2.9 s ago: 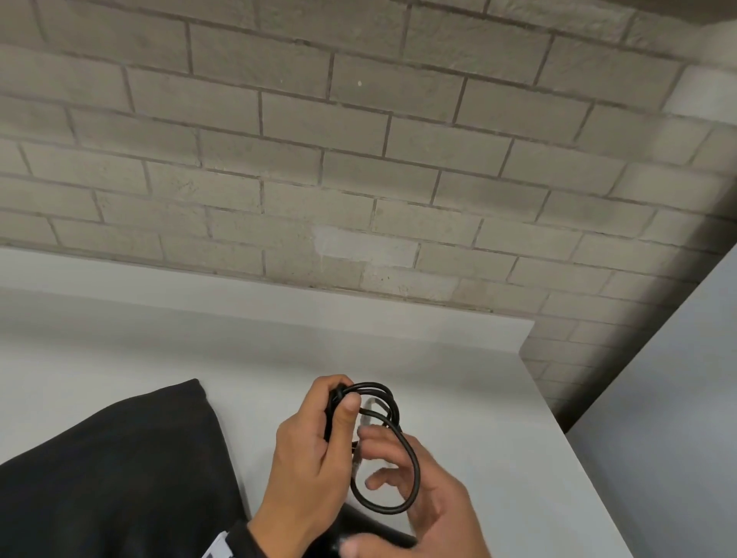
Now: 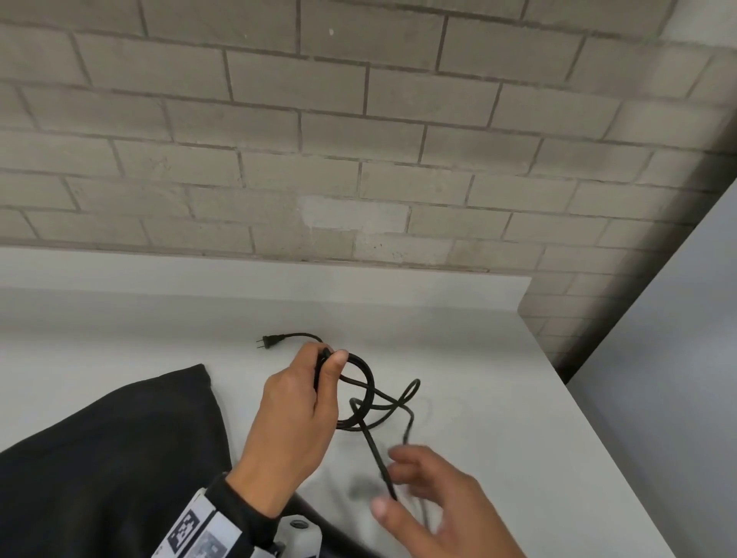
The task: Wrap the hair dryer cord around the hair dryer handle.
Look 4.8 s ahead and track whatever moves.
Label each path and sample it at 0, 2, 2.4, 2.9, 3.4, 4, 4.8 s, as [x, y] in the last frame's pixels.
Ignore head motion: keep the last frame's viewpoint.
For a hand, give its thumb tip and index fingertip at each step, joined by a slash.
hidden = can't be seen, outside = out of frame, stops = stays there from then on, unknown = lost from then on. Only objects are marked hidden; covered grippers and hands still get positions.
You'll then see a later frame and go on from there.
black hair dryer power cord: [362, 397] [357, 385] [353, 389] [355, 397] [343, 393] [349, 407] [341, 400]
left hand: [340, 355]/[341, 364] [333, 347]/[339, 358] [328, 347]/[336, 360] [327, 356]/[337, 370] [325, 369]/[337, 380] [356, 399]/[346, 404] [336, 385]/[343, 387]
right hand: [360, 539]/[376, 470] [373, 485]/[367, 450] [402, 472]/[389, 471] [438, 448]/[454, 406] [364, 384]/[357, 384] [356, 343]/[348, 360] [344, 424]/[339, 413]

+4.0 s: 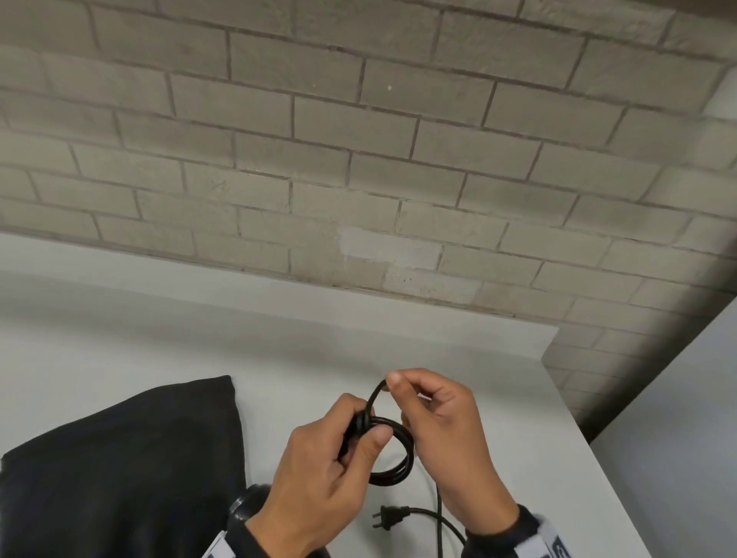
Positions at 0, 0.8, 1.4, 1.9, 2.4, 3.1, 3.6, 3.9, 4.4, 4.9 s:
black hair dryer power cord: [380, 437] [372, 429] [370, 419] [373, 418] [386, 425] [382, 427] [385, 419] [380, 419] [385, 406] [385, 416]
left hand: [389, 431]/[377, 434] [371, 414]/[375, 417] [363, 406]/[361, 407] [360, 392]/[358, 399] [364, 395]/[363, 405] [369, 383]/[368, 393] [362, 378]/[363, 386] [349, 369]/[351, 383] [364, 379]/[363, 389] [364, 374]/[364, 390]
right hand: [390, 375]/[380, 390] [372, 454]/[368, 442] [354, 447]/[355, 460] [374, 452]/[374, 454] [443, 471]/[399, 461] [366, 490]/[362, 482] [419, 478]/[418, 467] [538, 545]/[487, 515] [412, 475]/[416, 462] [339, 504]/[339, 460]

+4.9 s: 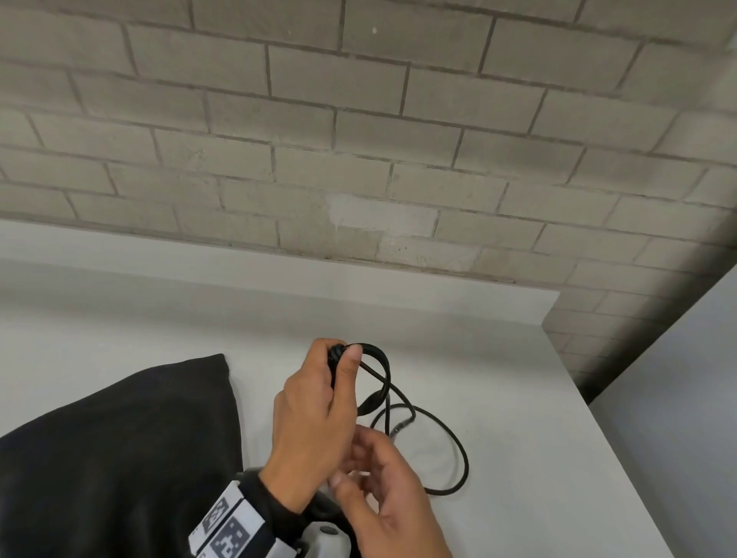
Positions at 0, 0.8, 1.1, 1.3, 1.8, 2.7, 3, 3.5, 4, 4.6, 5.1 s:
black hair dryer power cord: [378, 391] [356, 384] [370, 381] [373, 392] [361, 386] [372, 398] [363, 387] [372, 398] [376, 394] [367, 391] [359, 390]
left hand: [353, 349]/[355, 366] [324, 343]/[331, 354] [340, 349]/[340, 367] [344, 356]/[345, 370] [336, 355]/[341, 367] [341, 353]/[345, 365] [331, 345]/[337, 358] [347, 357]/[347, 367] [345, 357]/[347, 370] [343, 362]/[347, 372] [346, 369]/[354, 372]

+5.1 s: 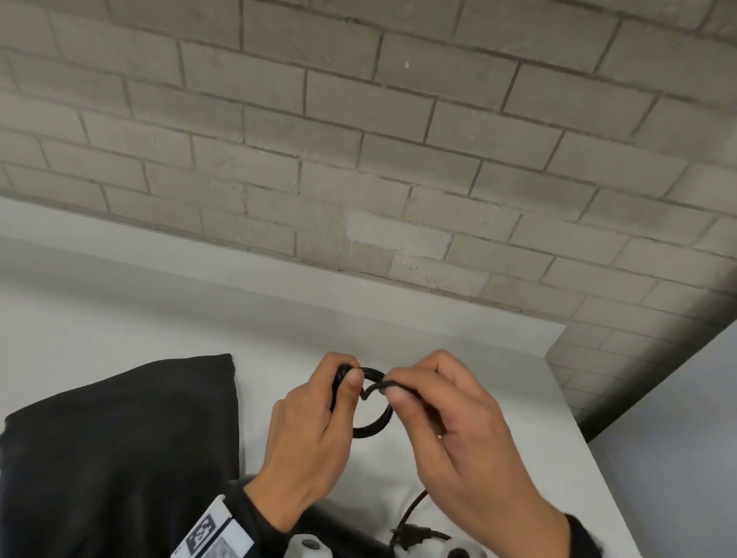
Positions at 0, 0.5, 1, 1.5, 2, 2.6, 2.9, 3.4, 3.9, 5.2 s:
black hair dryer power cord: [367, 397] [364, 412] [368, 409] [370, 414] [362, 399] [372, 405] [374, 409] [389, 414] [395, 432] [388, 422]
left hand: [357, 375]/[363, 380] [369, 400]/[363, 406] [359, 391]/[363, 396] [361, 387]/[369, 400] [355, 385]/[360, 397] [361, 382]/[362, 360] [360, 380]/[366, 379] [361, 381]/[367, 380] [373, 381]/[376, 382] [369, 379]/[372, 379]
right hand: [390, 392]/[375, 388] [367, 344]/[355, 352] [363, 437]/[363, 414] [363, 442]/[369, 433] [365, 411]/[358, 408] [416, 398]/[389, 426] [351, 502]/[369, 419] [452, 452]/[428, 441] [531, 508]/[543, 468] unknown

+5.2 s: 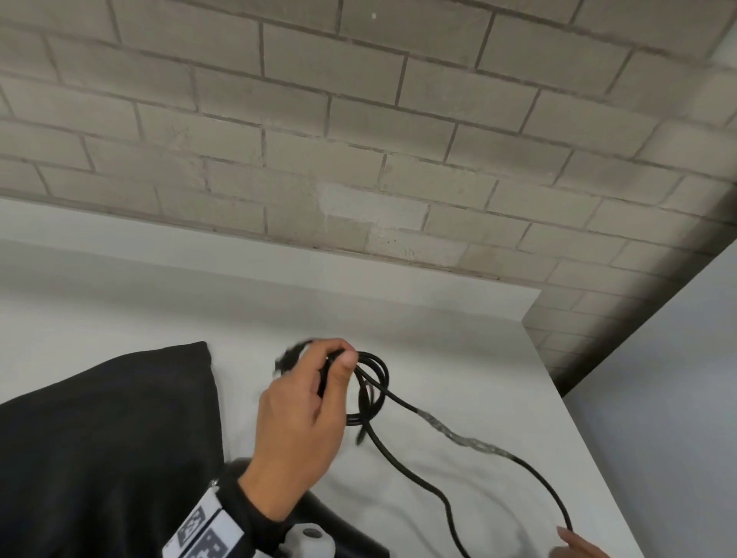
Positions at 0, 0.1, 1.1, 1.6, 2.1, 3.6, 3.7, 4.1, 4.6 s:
black hair dryer power cord: [373, 400] [379, 402] [384, 416] [397, 419] [390, 415] hidden hidden hidden hidden
left hand: [351, 358]/[355, 358] [358, 362]/[362, 364] [366, 365]/[364, 363] [382, 368]/[378, 371] [377, 375]/[373, 375] unknown

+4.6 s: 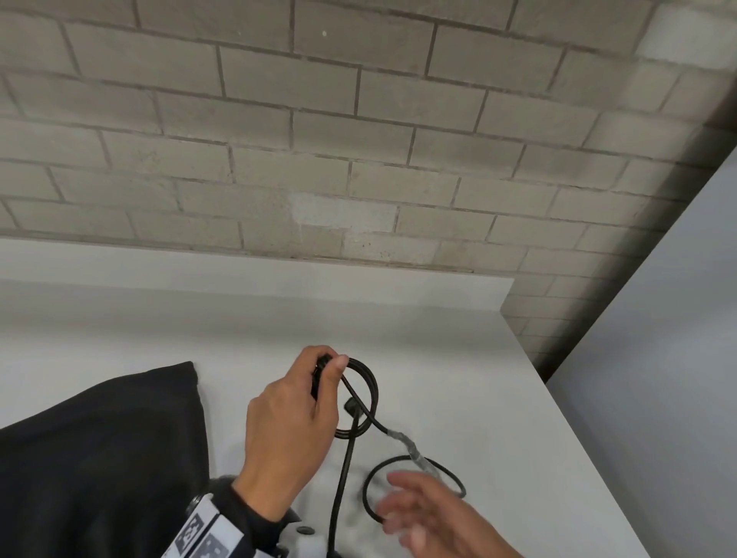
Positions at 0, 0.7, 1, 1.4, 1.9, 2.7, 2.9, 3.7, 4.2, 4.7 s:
black hair dryer power cord: hidden [359, 407] [358, 412] [346, 405] [345, 414] [331, 415] [343, 414] [341, 405] stops

